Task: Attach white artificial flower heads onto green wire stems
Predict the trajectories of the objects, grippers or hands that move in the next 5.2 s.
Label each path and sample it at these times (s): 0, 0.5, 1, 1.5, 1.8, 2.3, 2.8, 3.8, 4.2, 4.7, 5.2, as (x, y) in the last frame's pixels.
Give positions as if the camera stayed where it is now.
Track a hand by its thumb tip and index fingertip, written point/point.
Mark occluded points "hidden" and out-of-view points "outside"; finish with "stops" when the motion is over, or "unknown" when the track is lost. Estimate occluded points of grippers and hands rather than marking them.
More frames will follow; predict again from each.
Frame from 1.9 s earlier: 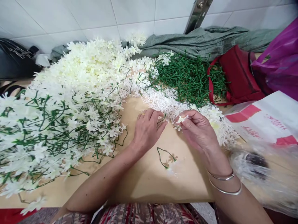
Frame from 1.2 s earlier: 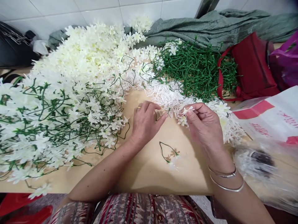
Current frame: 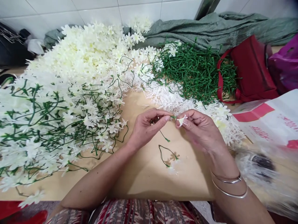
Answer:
forked green wire stem: (162, 132) (160, 132) (160, 133) (162, 132) (162, 131) (162, 133) (165, 131) (146, 121) (150, 123) stops
white flower head: (182, 121) (179, 120) (175, 120) (175, 119) (174, 119) (173, 115) (175, 117) hidden hidden hidden hidden
left hand: (171, 118)/(173, 118) (175, 119)/(170, 122) (174, 120)/(168, 124) (174, 120)/(168, 124) (174, 119)/(168, 123) (171, 116)/(167, 121) (173, 118)/(169, 122) (146, 106)/(146, 110) (152, 106)/(149, 107) (165, 95)/(166, 92) (147, 82)/(146, 85)
right hand: (180, 120)/(180, 121) (177, 121)/(178, 121) (171, 120)/(174, 121) (170, 119)/(174, 119) (169, 119)/(174, 119) (176, 115)/(174, 112) (171, 119)/(175, 119) (170, 120)/(169, 124) (180, 115)/(174, 114) (182, 115)/(178, 114) (183, 115)/(178, 115)

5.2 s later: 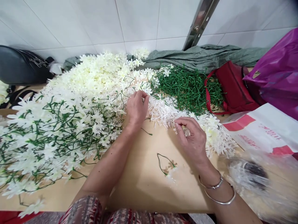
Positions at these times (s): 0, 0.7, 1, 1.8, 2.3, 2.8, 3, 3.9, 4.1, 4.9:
white flower head: hidden hidden hidden hidden (156, 88) (146, 74) (154, 83) (176, 124) (176, 125) (177, 126)
left hand: (147, 96)/(146, 99) (155, 113)/(154, 111) (150, 118)/(151, 119) (144, 93)/(147, 90) (152, 88)/(153, 87) (142, 78)/(145, 76) (148, 82)/(151, 82) (178, 122)/(175, 126) (180, 123)/(173, 128) (184, 130)/(178, 128)
right hand: (178, 125)/(174, 124) (181, 123)/(177, 122) (180, 124)/(176, 123) (178, 125)/(175, 124) (179, 124)/(176, 124) (180, 124)/(178, 124) (175, 126)/(173, 126) (177, 124)/(178, 126) (178, 124)/(178, 123) (178, 123)/(182, 123)

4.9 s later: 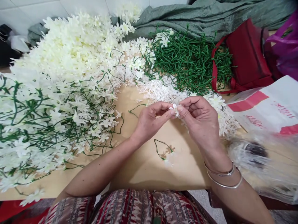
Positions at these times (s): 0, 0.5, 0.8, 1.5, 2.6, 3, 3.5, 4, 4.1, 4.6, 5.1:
forked green wire stem: (132, 111) (132, 111) (132, 111) (132, 111) (132, 111) (132, 111) (132, 111) (132, 111) (132, 111) (136, 109) (140, 108)
white flower head: (175, 110) (164, 95) (164, 100) (166, 102) (173, 107) (175, 106) (176, 107) (175, 108) (174, 108) (184, 107) (179, 111)
left hand: (183, 114)/(176, 112) (167, 95)/(159, 102) (168, 98)/(159, 103) (168, 103)/(168, 104) (170, 108)/(174, 107) (173, 109)/(175, 108) (174, 110)/(176, 108) (176, 108)/(173, 108) (177, 109)/(174, 109) (156, 98)/(160, 96) (143, 123)/(143, 126)
right hand: (176, 107)/(181, 106) (175, 109)/(176, 108) (165, 112)/(166, 115) (170, 111)/(174, 110) (170, 113)/(174, 106) (173, 111)/(176, 103) (175, 107)/(177, 107) (172, 109)/(175, 110) (172, 109)/(175, 108) (183, 107)/(186, 108) (177, 110)/(181, 110)

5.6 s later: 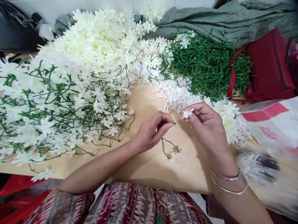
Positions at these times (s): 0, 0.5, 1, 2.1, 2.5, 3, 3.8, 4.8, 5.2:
forked green wire stem: (170, 123) (166, 117) (172, 121) (170, 124) (169, 124) (169, 123) (170, 123) (169, 128) (161, 142)
white flower head: (187, 114) (178, 118) (178, 120) (174, 122) (173, 122) (172, 122) (173, 121) (173, 131) (170, 128)
left hand: (172, 124)/(171, 124) (167, 115)/(172, 119) (173, 122)/(175, 125) (171, 127)/(168, 132) (171, 126)/(167, 131) (171, 125)/(166, 131) (171, 125)/(169, 129) (171, 134)/(164, 140) (175, 150)/(171, 149)
right hand: (184, 114)/(184, 113) (177, 117)/(178, 119) (176, 121)/(179, 122) (172, 124)/(175, 126) (171, 123)/(174, 126) (171, 123)/(173, 126) (172, 123)/(174, 121) (176, 122)/(177, 120) (187, 109)/(189, 112)

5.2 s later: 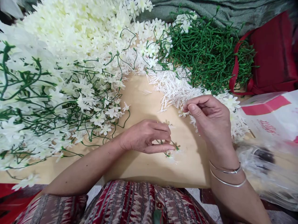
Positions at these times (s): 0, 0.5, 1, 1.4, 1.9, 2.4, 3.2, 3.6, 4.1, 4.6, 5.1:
forked green wire stem: (159, 141) (157, 147) (152, 148) (152, 148) hidden hidden hidden hidden hidden hidden hidden
white flower head: (169, 126) (165, 139) (159, 152) (159, 152) hidden hidden hidden hidden hidden hidden hidden
left hand: (175, 149)/(170, 148) (172, 148)/(172, 142) (171, 145)/(173, 139) (167, 128)/(170, 123) (176, 172)/(176, 161) (135, 142)/(127, 142) (149, 137)/(146, 136) (119, 105)/(121, 104) (153, 97)/(156, 91) (153, 63)/(157, 61) (162, 126)/(156, 124)
right hand: (188, 104)/(189, 108) (181, 107)/(182, 107) (181, 109)/(182, 113) (183, 108)/(184, 111) (177, 113)/(177, 116) (170, 116)/(171, 116) (176, 110)/(177, 107) (174, 112)/(175, 110) (176, 111)/(177, 109) (183, 107)/(183, 106) (185, 105)/(190, 104)

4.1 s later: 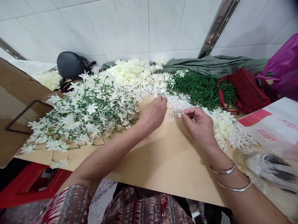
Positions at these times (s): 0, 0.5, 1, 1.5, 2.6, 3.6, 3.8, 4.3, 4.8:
forked green wire stem: hidden hidden (171, 117) (172, 129) (167, 132) stops
forked green wire stem: hidden hidden (172, 130) (169, 136) (169, 144) stops
white flower head: hidden hidden hidden hidden (173, 120) (179, 114) (180, 112) (176, 115) (173, 116)
left hand: (164, 107)/(166, 104) (165, 88)/(167, 87) (170, 121)/(166, 123) (165, 130)/(168, 129) (171, 133)/(174, 125) (177, 118)/(177, 115) (175, 118)/(174, 112) (177, 119)/(173, 110) (178, 117)/(173, 116)
right hand: (181, 115)/(183, 115) (186, 113)/(187, 113) (188, 112)/(191, 111) (184, 114)/(188, 113) (183, 115)/(186, 115) (180, 115)/(184, 116) (181, 115)/(185, 116) (179, 117)/(179, 119) (178, 118)/(175, 121)

